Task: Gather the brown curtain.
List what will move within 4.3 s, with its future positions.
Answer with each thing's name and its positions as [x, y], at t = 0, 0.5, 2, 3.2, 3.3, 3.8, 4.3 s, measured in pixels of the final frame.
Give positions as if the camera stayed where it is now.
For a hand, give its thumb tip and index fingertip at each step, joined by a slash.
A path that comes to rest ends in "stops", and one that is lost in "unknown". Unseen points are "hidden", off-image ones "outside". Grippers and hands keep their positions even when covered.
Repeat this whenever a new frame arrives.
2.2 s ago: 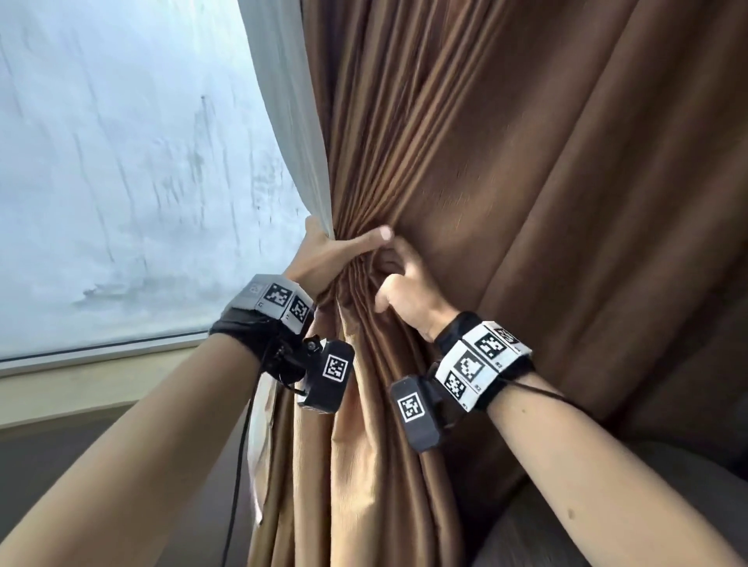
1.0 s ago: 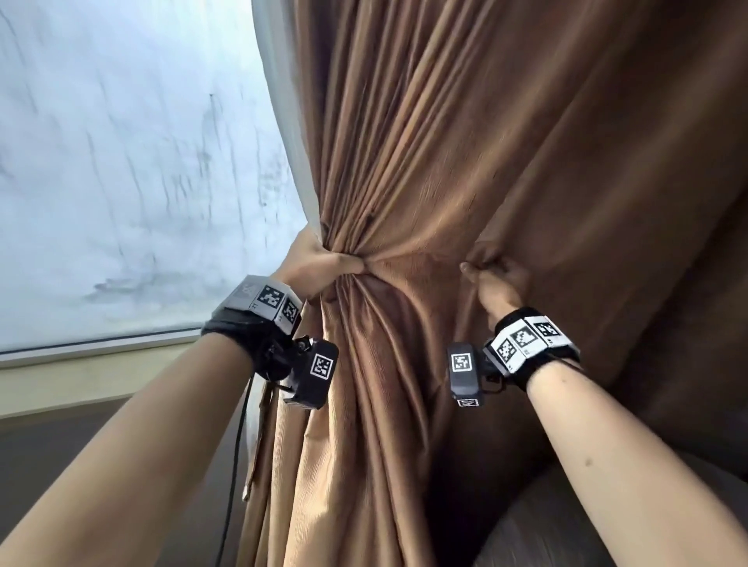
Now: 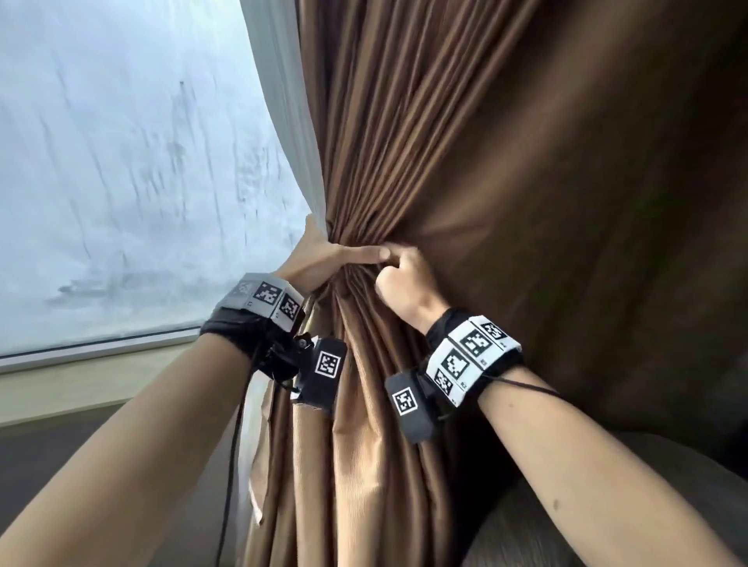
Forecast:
brown curtain: [397, 234] [396, 236] [383, 233] [394, 236] [401, 239] [378, 234] [371, 225]
white sheer curtain: [292, 117] [289, 118] [282, 115] [279, 115] [274, 114] [262, 103] [280, 114]
left hand: [388, 251]/[344, 215] [365, 253]/[330, 223] [357, 259]/[350, 232] [357, 248]/[312, 231] [354, 245]/[313, 227] [342, 248]/[321, 224] [332, 249]/[340, 232]
right hand: [381, 275]/[358, 268] [399, 289]/[382, 253] [367, 262]/[369, 263] [391, 276]/[378, 276] [430, 267]/[438, 273] [459, 236]/[453, 252] [371, 255]/[364, 255]

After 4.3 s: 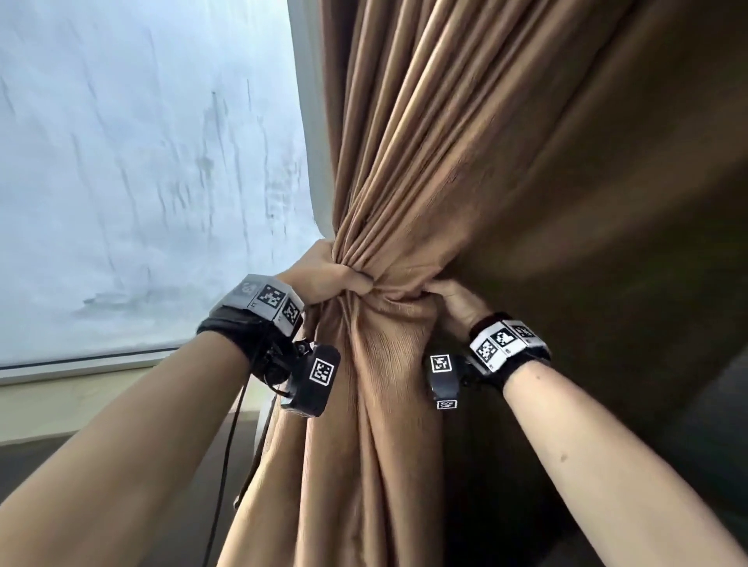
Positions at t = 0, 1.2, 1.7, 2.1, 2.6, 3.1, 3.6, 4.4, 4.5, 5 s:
brown curtain: [409, 257] [450, 270] [443, 263] [432, 269] [420, 270] [441, 271] [447, 261] [438, 268] [443, 270] [429, 265]
white sheer curtain: [316, 134] [364, 143] [326, 132] [317, 128] [326, 135] [351, 138] [349, 133] [312, 132] [317, 133] [323, 133]
left hand: [365, 288]/[375, 267] [451, 317]/[393, 252] [400, 288]/[371, 245] [388, 305]/[385, 259] [391, 304]/[388, 258] [427, 308]/[389, 245] [418, 289]/[373, 254] [389, 287]/[373, 247] [392, 287]/[375, 246] [395, 282]/[375, 245]
right hand: [406, 288]/[398, 286] [439, 293]/[430, 293] [488, 292]/[490, 281] [530, 276]/[519, 290] [424, 280]/[438, 271] [424, 302]/[421, 292] [467, 285]/[433, 287] [527, 267]/[512, 271] [524, 256]/[481, 265] [451, 263]/[458, 263]

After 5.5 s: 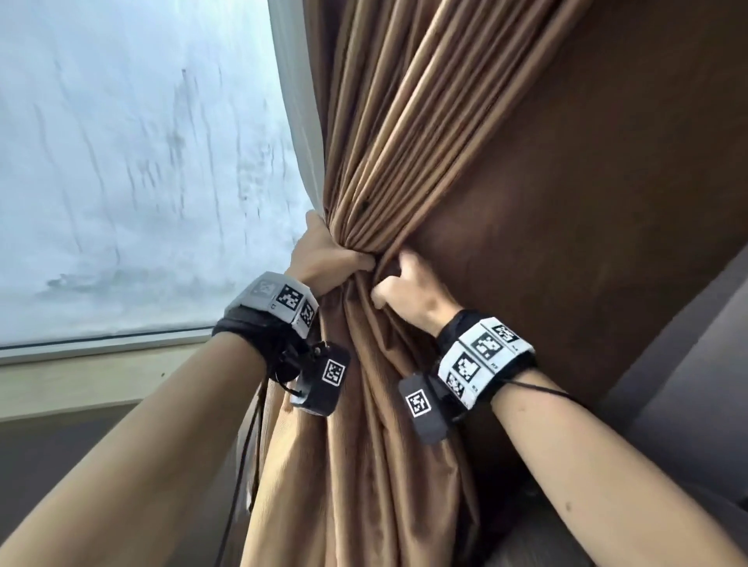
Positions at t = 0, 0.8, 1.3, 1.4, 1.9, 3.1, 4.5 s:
brown curtain: [392, 234] [402, 237] [379, 239] [379, 240] [382, 237] [408, 230] [406, 234]
white sheer curtain: [304, 117] [275, 103] [282, 100] [289, 103] [286, 106] [307, 110] [301, 112]
left hand: [379, 260]/[339, 224] [360, 240]/[313, 209] [344, 254]/[347, 228] [347, 258]/[348, 233] [349, 257]/[348, 234] [391, 243]/[334, 220] [382, 247]/[332, 217]
right hand: [374, 295]/[379, 268] [480, 270]/[513, 287] [402, 257]/[431, 236] [386, 260]/[399, 240] [406, 255]/[421, 249] [384, 295]/[376, 275] [413, 243]/[424, 244]

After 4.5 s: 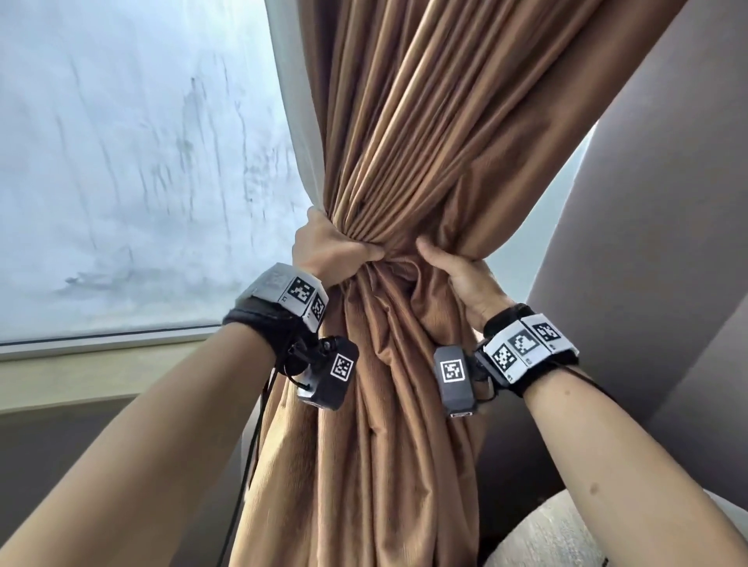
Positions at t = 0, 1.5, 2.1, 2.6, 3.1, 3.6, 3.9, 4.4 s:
brown curtain: [403, 234] [437, 247] [453, 273] [462, 265] [470, 261] [477, 263] [476, 261] [470, 260]
white sheer curtain: [302, 117] [383, 161] [400, 177] [410, 181] [413, 187] [417, 194] [404, 195] [395, 199]
left hand: [380, 246]/[333, 218] [389, 233]/[399, 257] [406, 271]/[411, 254] [414, 276]/[415, 277] [410, 313]/[414, 265] [395, 327]/[411, 263] [400, 314]/[405, 257] [413, 303]/[418, 293]
right hand: [409, 242]/[422, 244] [385, 255]/[430, 248] [422, 302]/[424, 289] [404, 268]/[418, 263] [428, 265]/[461, 261] [435, 269]/[463, 265] [435, 266]/[469, 261] [432, 264]/[472, 260]

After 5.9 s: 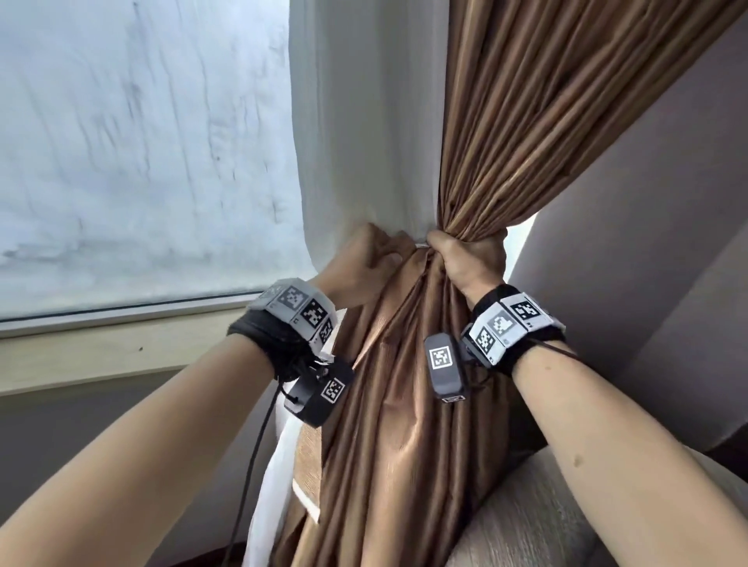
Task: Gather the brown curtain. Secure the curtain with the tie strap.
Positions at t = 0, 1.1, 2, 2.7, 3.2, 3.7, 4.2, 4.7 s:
brown curtain: [467, 224] [464, 225] [471, 224] [473, 234] [478, 227] [471, 226] [487, 224] [489, 229]
white sheer curtain: [368, 158] [359, 160] [364, 149] [376, 138] [399, 121] [411, 129] [436, 121] [430, 122]
brown tie strap: [313, 433] [359, 253] [304, 246] [364, 250] [392, 226] [390, 221] [440, 205] [436, 218]
left hand: [393, 252]/[385, 243] [375, 264]/[359, 251] [248, 229]/[266, 242] [324, 189]/[328, 197] [302, 172]/[295, 151] [452, 246]/[452, 218] [480, 236]/[491, 230] [477, 250]/[483, 248]
right hand: [427, 228]/[473, 228] [425, 228]/[477, 228] [426, 230]/[470, 226] [431, 243]/[465, 230] [432, 233]/[464, 229] [418, 235]/[446, 226] [436, 261]/[444, 248] [440, 258]/[443, 230]

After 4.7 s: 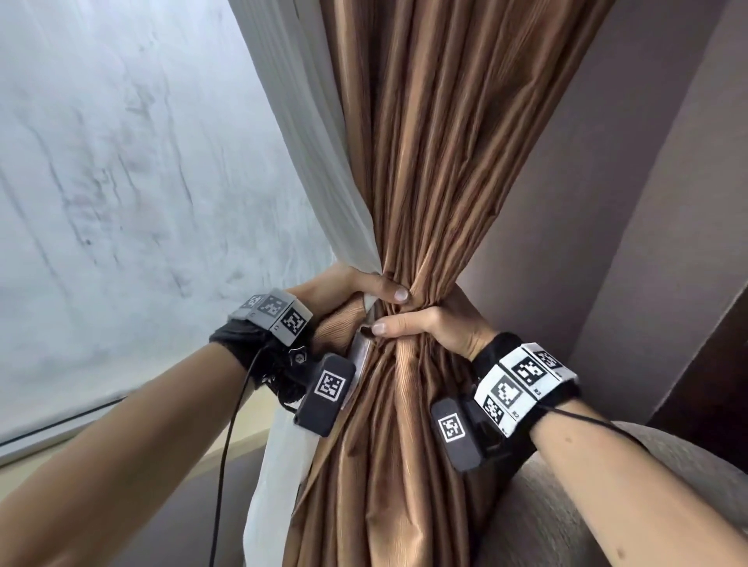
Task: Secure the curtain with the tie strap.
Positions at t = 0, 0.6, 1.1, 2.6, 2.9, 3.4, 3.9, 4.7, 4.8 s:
brown curtain: [415, 278] [395, 269] [358, 241] [395, 264] [397, 277] [416, 285] [403, 276] [372, 269] [369, 280]
white sheer curtain: [327, 175] [284, 159] [228, 122] [260, 133] [273, 145] [302, 163] [269, 155] [268, 151] [264, 162]
brown tie strap: [339, 325] [311, 350] hidden hidden hidden hidden [461, 339] [414, 349] [411, 349]
left hand: [407, 305]/[415, 294] [396, 290]/[378, 277] [391, 246]/[302, 221] [396, 244]/[319, 231] [402, 266]/[375, 262] [358, 241]/[361, 278] [453, 290]/[312, 230] [386, 280]/[324, 251] [362, 304]/[361, 295]
right hand: [369, 324]/[368, 285] [356, 320]/[366, 287] [393, 280]/[387, 262] [445, 275]/[453, 277] [447, 284]/[445, 283] [454, 278]/[467, 280] [434, 290]/[449, 274] [363, 314]/[380, 320] [347, 311]/[387, 297]

